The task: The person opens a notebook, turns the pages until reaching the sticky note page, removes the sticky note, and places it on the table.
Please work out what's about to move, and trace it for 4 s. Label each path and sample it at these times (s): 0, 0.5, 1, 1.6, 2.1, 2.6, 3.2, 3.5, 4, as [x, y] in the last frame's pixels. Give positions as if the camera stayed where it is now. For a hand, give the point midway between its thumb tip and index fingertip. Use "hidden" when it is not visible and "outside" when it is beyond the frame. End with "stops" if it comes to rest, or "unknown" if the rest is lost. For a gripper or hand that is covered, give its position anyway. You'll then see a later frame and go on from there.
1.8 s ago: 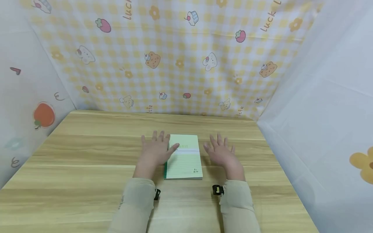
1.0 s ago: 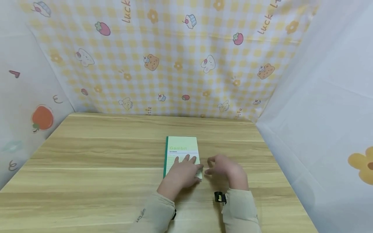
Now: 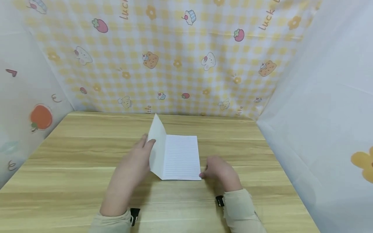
light green lined notebook: [174, 155] [166, 155] [166, 160] stops
left hand: [148, 149] [144, 162] [148, 174] [166, 169] [166, 171] [166, 172] unknown

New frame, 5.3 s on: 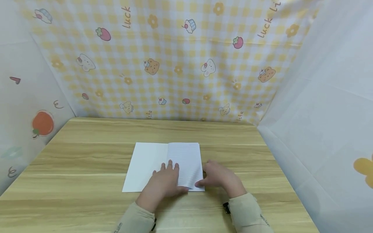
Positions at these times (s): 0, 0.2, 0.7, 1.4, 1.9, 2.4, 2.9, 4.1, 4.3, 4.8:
left hand: [180, 178] [180, 176] [168, 165] [160, 178] [163, 178] [165, 178] unknown
right hand: [199, 184] [198, 185] [199, 184] [198, 183] [198, 183] [197, 184] [198, 185] [203, 177] [203, 176] [200, 175]

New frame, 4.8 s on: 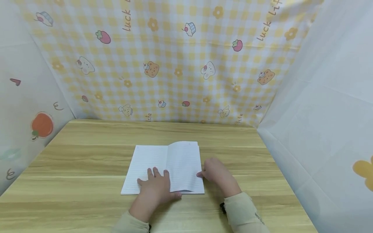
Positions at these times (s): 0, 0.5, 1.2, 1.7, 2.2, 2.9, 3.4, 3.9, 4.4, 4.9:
left hand: [171, 185] [179, 181] [174, 174] [161, 176] [135, 194] [160, 177] [165, 175] [166, 174] [164, 176] [167, 177]
right hand: [200, 177] [200, 178] [202, 173] [203, 183] [202, 184] [200, 184] [200, 189] [198, 188] stops

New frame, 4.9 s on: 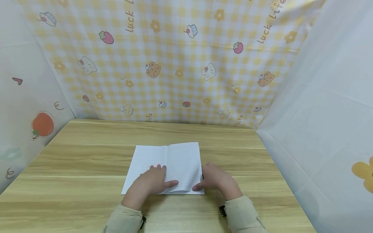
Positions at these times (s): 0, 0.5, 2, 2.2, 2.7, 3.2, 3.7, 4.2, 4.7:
left hand: [167, 177] [170, 180] [153, 178] [153, 183] [159, 184] [159, 184] unknown

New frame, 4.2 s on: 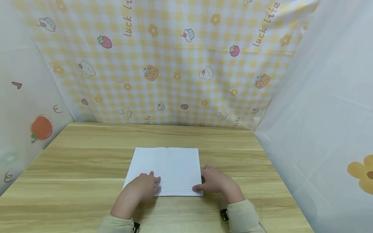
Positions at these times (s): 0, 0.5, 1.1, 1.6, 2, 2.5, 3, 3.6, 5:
left hand: [158, 185] [158, 185] [157, 185] [158, 184] [159, 185] [172, 186] [172, 184] [167, 176] [155, 186]
right hand: [194, 186] [195, 185] [196, 184] [195, 185] [194, 188] [193, 187] [193, 186] [197, 175] [196, 183]

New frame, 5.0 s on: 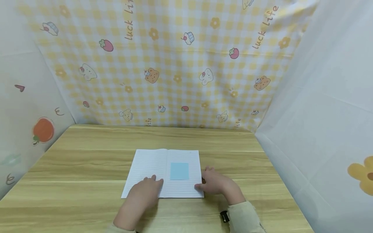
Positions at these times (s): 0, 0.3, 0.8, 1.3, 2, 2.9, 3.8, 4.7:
blue sticky note: [180, 171] [180, 171] [180, 171] [180, 171] [179, 167] [177, 167] [214, 148] [228, 165]
right hand: [196, 185] [196, 185] [197, 182] [192, 176] [170, 173] [175, 173] [212, 147] [213, 171]

